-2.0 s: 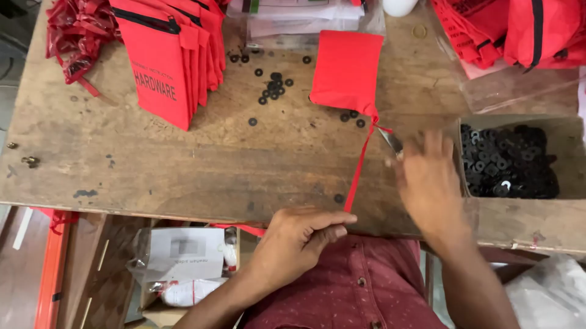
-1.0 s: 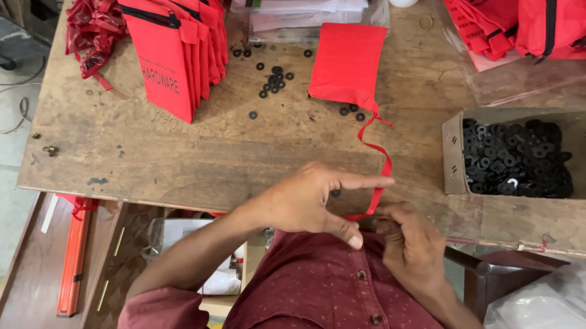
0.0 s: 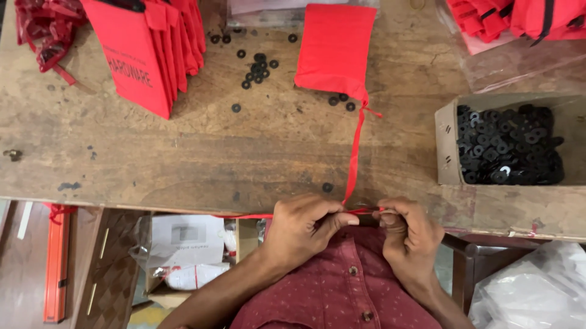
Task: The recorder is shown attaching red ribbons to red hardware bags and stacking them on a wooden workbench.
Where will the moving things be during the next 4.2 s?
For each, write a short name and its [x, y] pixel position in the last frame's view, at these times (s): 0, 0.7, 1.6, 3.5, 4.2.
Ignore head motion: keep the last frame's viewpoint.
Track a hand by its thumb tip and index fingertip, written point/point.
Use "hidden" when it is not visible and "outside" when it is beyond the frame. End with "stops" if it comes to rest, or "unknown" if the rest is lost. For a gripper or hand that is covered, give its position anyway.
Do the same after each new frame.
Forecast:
red hardware bag with black zipper: [335, 49] [335, 49] [337, 50] [50, 237] [50, 237]
small knife with pale handle: [377, 211] [480, 217] [405, 168] stops
long red ribbon: [353, 211] [308, 198] [308, 210] [321, 207] [338, 190]
left hand: [356, 220]/[339, 212] [328, 200]/[320, 195] [332, 111]/[345, 58] [48, 229]/[28, 230] [337, 194]/[349, 185]
right hand: [390, 206]/[388, 203] [521, 214]/[504, 220] [366, 193]/[351, 182] [403, 157]/[381, 144] [417, 160]/[416, 137]

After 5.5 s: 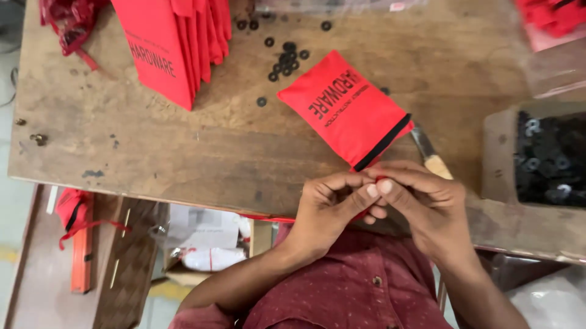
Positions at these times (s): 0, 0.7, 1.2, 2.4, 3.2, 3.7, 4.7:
red hardware bag with black zipper: [345, 110] [346, 118] [346, 118] [357, 116] [355, 120] stops
long red ribbon: [353, 206] [364, 212] [360, 219] [358, 216] [352, 225] [352, 225] [356, 217]
left hand: [369, 188]/[378, 185] [363, 230]/[372, 223] [341, 177]/[337, 167] [361, 184]/[368, 175] [364, 189]/[370, 176] [361, 190]/[368, 178] [351, 187]/[357, 178]
right hand: [388, 188]/[378, 172] [382, 223]/[386, 193] [392, 205]/[389, 199] [393, 196]/[394, 187] [378, 200]/[383, 195] [377, 203]/[379, 191] [369, 199]/[378, 167]

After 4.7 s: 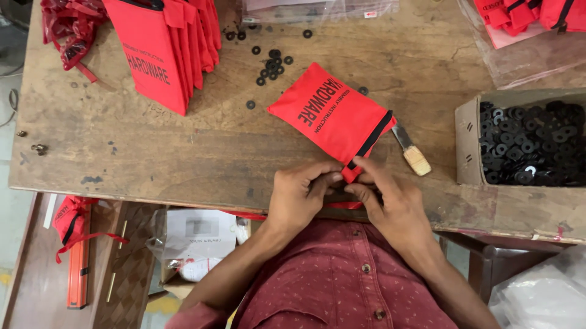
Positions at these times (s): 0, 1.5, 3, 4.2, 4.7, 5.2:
red hardware bag with black zipper: [331, 115] [324, 116] [362, 185] [378, 201] [365, 173] [367, 149]
long red ribbon: [341, 205] [255, 232] [198, 237] [363, 219] [327, 223] [349, 186]
left hand: [335, 177]/[340, 169] [341, 182]/[343, 180] [341, 175]/[360, 161] [344, 181]/[340, 176] [350, 175]/[361, 175] [346, 188]/[346, 170]
right hand: [353, 188]/[358, 157] [351, 173]/[342, 162] [360, 166]/[348, 146] [353, 193]/[349, 161] [369, 184]/[384, 171] [409, 140]/[414, 128]

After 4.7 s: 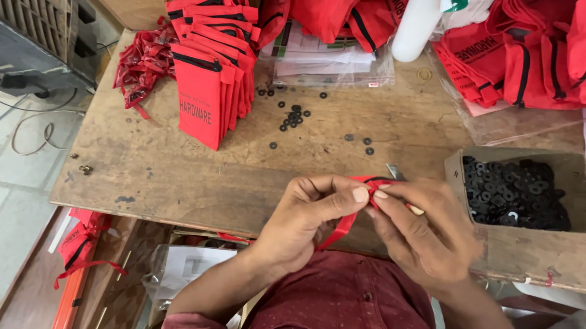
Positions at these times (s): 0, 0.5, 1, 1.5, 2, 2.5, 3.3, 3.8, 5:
red hardware bag with black zipper: [368, 190] [369, 175] [380, 166] [372, 163] [365, 165] [352, 195] [378, 212] [376, 195] [369, 207]
long red ribbon: [337, 234] [355, 206] [363, 207] [376, 200] [366, 204] [374, 225] [322, 240] [341, 241] [373, 221]
left hand: [356, 195]/[365, 197] [353, 206]/[353, 192] [354, 193]/[368, 179] [360, 207]/[374, 191] [372, 222]/[372, 215] [363, 212]/[368, 194] [355, 201]/[351, 219] [361, 189]/[366, 211] [364, 188]/[364, 194]
right hand: [371, 205]/[382, 192] [401, 173]/[404, 164] [373, 212]/[379, 200] [377, 210]/[388, 200] [376, 202]/[373, 187] [383, 195]/[374, 187] [387, 192]/[396, 182] [379, 218]/[389, 208] [396, 228]/[405, 209]

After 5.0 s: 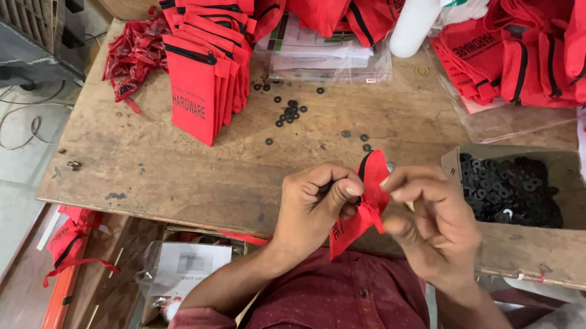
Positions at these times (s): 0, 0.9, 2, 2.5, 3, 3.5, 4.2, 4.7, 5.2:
red hardware bag with black zipper: [363, 201] [358, 204] [382, 94] stops
small knife with pale handle: [391, 168] [391, 168] [402, 188] [381, 230] [375, 240] [375, 241] [386, 215] [381, 219] [396, 213]
long red ribbon: [366, 216] [360, 231] [349, 218] [361, 222] [363, 237] [365, 234] [363, 224] [369, 221] [372, 216]
left hand: [358, 182]/[358, 188] [363, 198]/[358, 199] [342, 236]/[356, 214] [359, 238]/[374, 196] [355, 265]/[371, 194] [346, 212]/[351, 201] [342, 225]/[349, 218] [360, 225]/[349, 217] [360, 222]/[353, 214]
right hand: [389, 223]/[398, 203] [374, 232]/[373, 198] [404, 200]/[410, 193] [387, 235]/[385, 225] [379, 239]/[374, 231] [373, 237]/[372, 233] [387, 224]/[383, 219] [382, 224]/[378, 221] [398, 220]/[395, 219]

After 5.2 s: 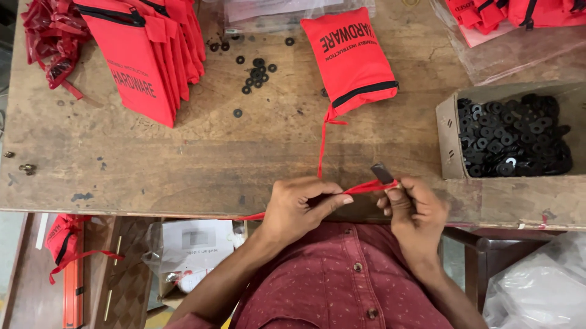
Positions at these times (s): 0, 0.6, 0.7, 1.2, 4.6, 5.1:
small knife with pale handle: [388, 181] [396, 182] [395, 182] [483, 206] hidden hidden
long red ribbon: [362, 188] [358, 186] [357, 185] [339, 174] hidden hidden
left hand: [348, 199]/[340, 190] [337, 192]/[329, 183] [335, 191]/[328, 182] [324, 183]/[319, 176] [119, 234]/[113, 231] [55, 232]/[34, 232]
right hand: [391, 187]/[388, 186] [399, 186]/[395, 184] [401, 185]/[396, 182] [453, 200]/[461, 186] unknown

